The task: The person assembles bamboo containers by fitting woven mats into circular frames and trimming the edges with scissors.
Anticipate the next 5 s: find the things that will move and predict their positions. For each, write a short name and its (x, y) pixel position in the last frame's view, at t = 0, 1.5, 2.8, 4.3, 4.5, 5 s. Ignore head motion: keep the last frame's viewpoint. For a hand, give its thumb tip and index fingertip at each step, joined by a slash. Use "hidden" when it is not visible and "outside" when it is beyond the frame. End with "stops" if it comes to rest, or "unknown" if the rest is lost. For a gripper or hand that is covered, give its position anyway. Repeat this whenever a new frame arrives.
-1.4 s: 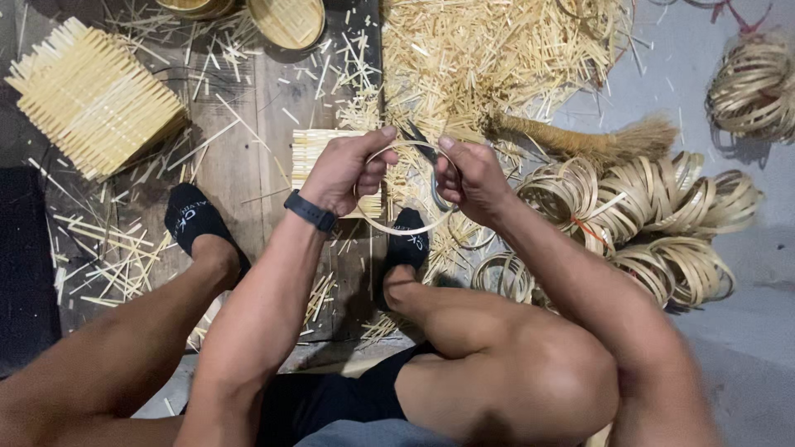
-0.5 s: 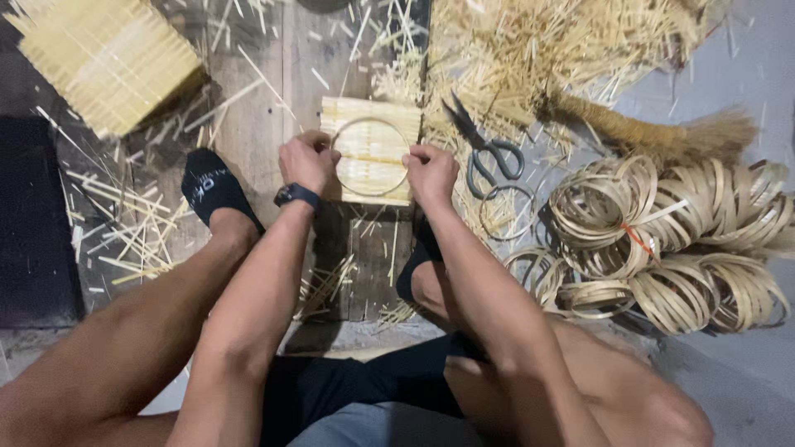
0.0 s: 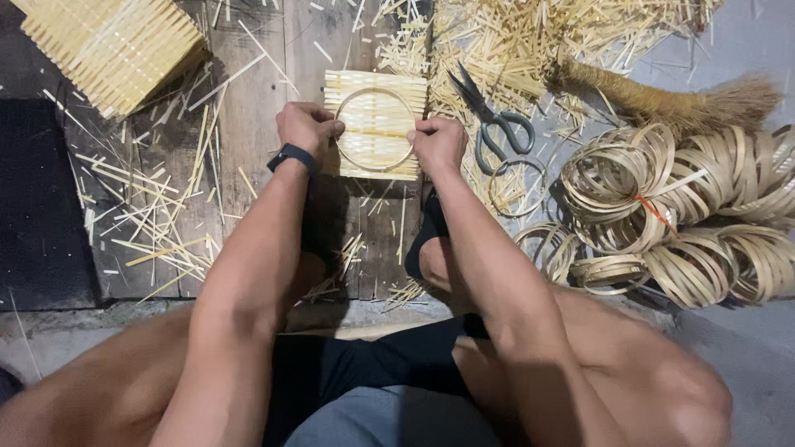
thin bamboo ring: (374, 129) (393, 137) (397, 124) (411, 137) (417, 137) (418, 136)
woven bamboo mat: (374, 125) (396, 137) (398, 112) (411, 127) hidden hidden
round wooden mold with handle: hidden hidden (400, 124) (417, 134) (424, 135) (423, 138)
dark metal scissors: (489, 120) (489, 120) (491, 150) (463, 138) (479, 138) (458, 132)
left hand: (338, 126)/(330, 120) (401, 93)/(393, 96) (409, 141)/(389, 88) (421, 151)/(413, 105) (426, 152)/(428, 106) (413, 158)/(442, 116)
right hand: (412, 135)/(418, 128) (422, 132)/(428, 137) (494, 190)/(514, 166) (472, 150)/(484, 138) (495, 153)/(507, 135) (476, 147)/(492, 144)

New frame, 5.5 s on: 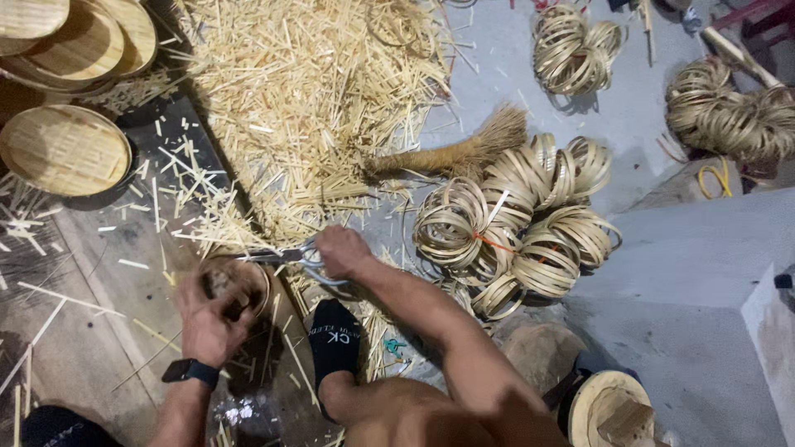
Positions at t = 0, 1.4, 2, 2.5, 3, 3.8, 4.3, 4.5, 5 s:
thin bamboo ring: (231, 293) (237, 302) (230, 303) (248, 311) (247, 295) (241, 297) (245, 296) (245, 294) (209, 312)
woven bamboo mat: hidden hidden hidden hidden hidden hidden (247, 287) (247, 285) (209, 312)
round wooden mold with handle: (231, 291) (243, 297) (239, 301) (256, 317) (250, 290) (243, 293) (264, 296) (264, 295) (281, 320)
dark metal scissors: (299, 257) (288, 263) (317, 254) (335, 222) stops
left hand: (252, 315)/(240, 279) (259, 316)/(255, 278) (247, 318)/(241, 284) (227, 286)/(226, 280) (225, 315)/(219, 331) (230, 316)/(225, 303) (225, 284)/(225, 276) (223, 283)/(223, 275) (158, 303)/(166, 301)
right hand: (312, 265)/(319, 248) (309, 267)/(320, 249) (337, 260)/(343, 255) (277, 295)/(273, 281) (287, 289)/(286, 295) (279, 305)/(282, 298) (258, 322)/(274, 287) (254, 322)/(270, 291) (309, 320)/(288, 315)

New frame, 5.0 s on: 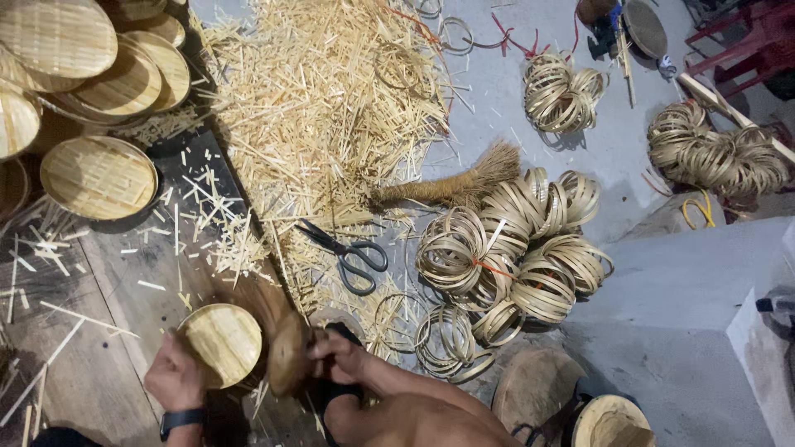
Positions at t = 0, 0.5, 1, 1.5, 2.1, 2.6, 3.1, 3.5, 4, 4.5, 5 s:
round wooden mold with handle: (288, 354) (295, 370) (280, 360) (231, 345) (236, 321) hidden hidden hidden hidden hidden hidden
woven bamboo mat: outside outside outside outside outside (214, 320) (209, 330) stops
thin bamboo ring: (400, 323) (400, 323) (400, 323) (400, 323) hidden hidden hidden (381, 328) (292, 303) (268, 322) (236, 307)
left hand: (173, 334)/(179, 334) (181, 326)/(182, 327) (248, 341)/(254, 353) (189, 339)/(179, 327) outside (230, 382)/(224, 359) (173, 358)/(157, 354) (116, 361)/(73, 351) (233, 280)/(252, 288) (207, 295)/(211, 319) (160, 328)/(155, 317)
right hand: (316, 353)/(296, 348) (319, 364)/(304, 359) (299, 360)/(287, 336) (260, 327)/(252, 326) (280, 321)/(277, 305) (261, 315)/(263, 308) (298, 312)/(300, 302) (406, 303)/(407, 303) (324, 270)/(321, 272) (299, 270)/(300, 294) (262, 282)/(266, 266)

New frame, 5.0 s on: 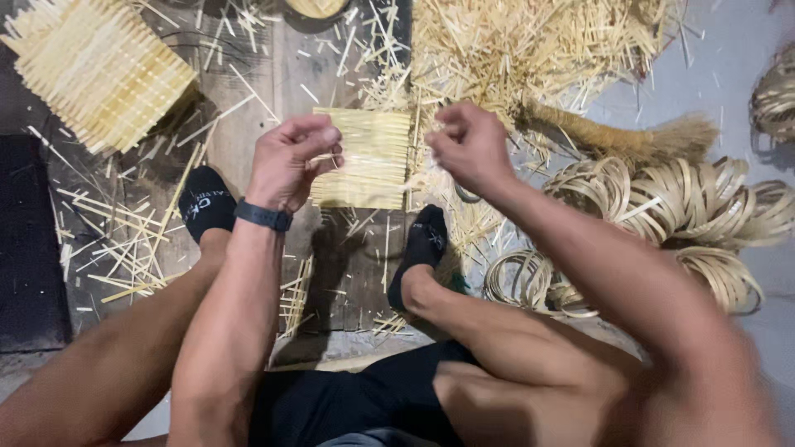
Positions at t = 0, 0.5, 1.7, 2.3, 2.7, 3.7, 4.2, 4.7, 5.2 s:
woven bamboo mat: (360, 158) (360, 158) (360, 158) (360, 158) (360, 158) (375, 168) (381, 158) (380, 151) (384, 150)
thin bamboo ring: (383, 151) (356, 162) (356, 160) (359, 163) (363, 165) (369, 170) (370, 166) stops
left hand: (331, 134)/(328, 122) (321, 119)/(326, 122) (317, 153)/(314, 142) (323, 156)/(315, 146) (325, 158)/(317, 149) (366, 134)/(363, 135) (363, 135)/(362, 135) (350, 140)/(345, 136) (370, 136)/(359, 140)
right hand: (426, 133)/(434, 120) (405, 110)/(390, 117) (391, 160)/(396, 153) (394, 163)/(400, 157) (397, 165)/(401, 157) (401, 178)/(401, 184) (386, 176)/(394, 171) (385, 169)/(395, 164) (393, 157)/(395, 163)

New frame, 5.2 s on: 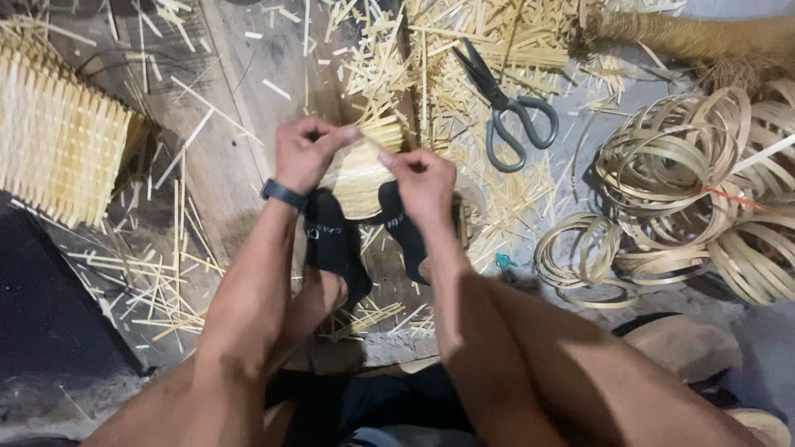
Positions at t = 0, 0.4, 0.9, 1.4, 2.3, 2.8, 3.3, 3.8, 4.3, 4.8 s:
round wooden mold with handle: hidden hidden (363, 153) (355, 160) (378, 166) (379, 165) (374, 164) (383, 170) stops
dark metal scissors: (504, 107) (504, 107) (504, 107) (496, 127) (446, 149) (455, 141) (449, 140) (447, 150) (444, 141) (451, 140)
woven bamboo mat: (358, 170) (363, 164) (376, 184) (367, 157) (374, 154) (364, 155) (365, 148) hidden hidden hidden
thin bamboo ring: (353, 174) (364, 160) (360, 160) (355, 160) (376, 166) (374, 165) (371, 166) stops
left hand: (352, 131)/(342, 138) (345, 114)/(349, 119) (355, 200)/(363, 188) (387, 180)/(379, 158) (389, 190)/(376, 138) (380, 183)/(366, 137) (406, 182)/(379, 142) (399, 201)/(411, 161) (398, 196)/(379, 146) (380, 196)/(370, 142)
right hand: (384, 156)/(390, 159) (397, 140)/(413, 156) (540, 168)/(557, 141) (505, 164)/(514, 145) (456, 164)/(480, 140) (476, 157)/(490, 148) (475, 146)/(492, 128) (461, 153)/(481, 128) (465, 151)/(485, 142) (480, 144)/(487, 126)

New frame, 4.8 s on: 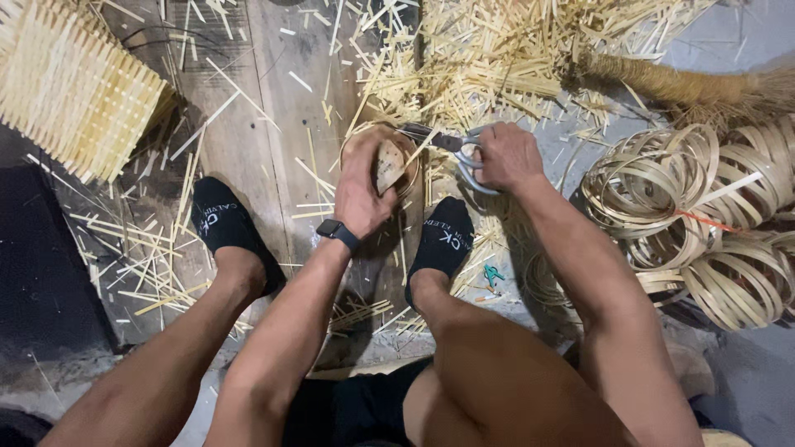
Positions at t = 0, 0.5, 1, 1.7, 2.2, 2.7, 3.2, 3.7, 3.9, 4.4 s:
round wooden mold with handle: (385, 165) (390, 170) (392, 169) (395, 177) (388, 182) (409, 192) (436, 188) (381, 165) (383, 161) (383, 154)
dark metal scissors: (452, 147) (448, 145) (508, 124) stops
woven bamboo mat: hidden hidden hidden hidden hidden (394, 173) (339, 56) hidden hidden hidden
thin bamboo ring: (380, 165) (385, 168) (389, 168) (391, 178) (385, 183) (396, 189) (333, 59) hidden hidden hidden
woven bamboo mat: (76, 88) (76, 88) (76, 88) (76, 88) (76, 88) (76, 88) (76, 88) (76, 88) (76, 88) (39, 67)
left hand: (385, 188)/(382, 136) (383, 196)/(406, 158) (375, 152)/(358, 132) (376, 138)/(369, 134) (363, 193)/(368, 192) (389, 159)/(390, 153) (282, 26)/(264, 10) (370, 152)/(375, 161) (347, 150)/(349, 147) (36, 95)/(37, 76)
right hand: (477, 154)/(485, 137) (466, 160)/(488, 148) (504, 161)/(536, 135) (424, 163)/(424, 168) (418, 190)/(420, 197) (406, 198)/(412, 189) (452, 193)/(444, 194) (434, 164)/(409, 165) (401, 168)/(399, 154) (420, 162)/(417, 164)

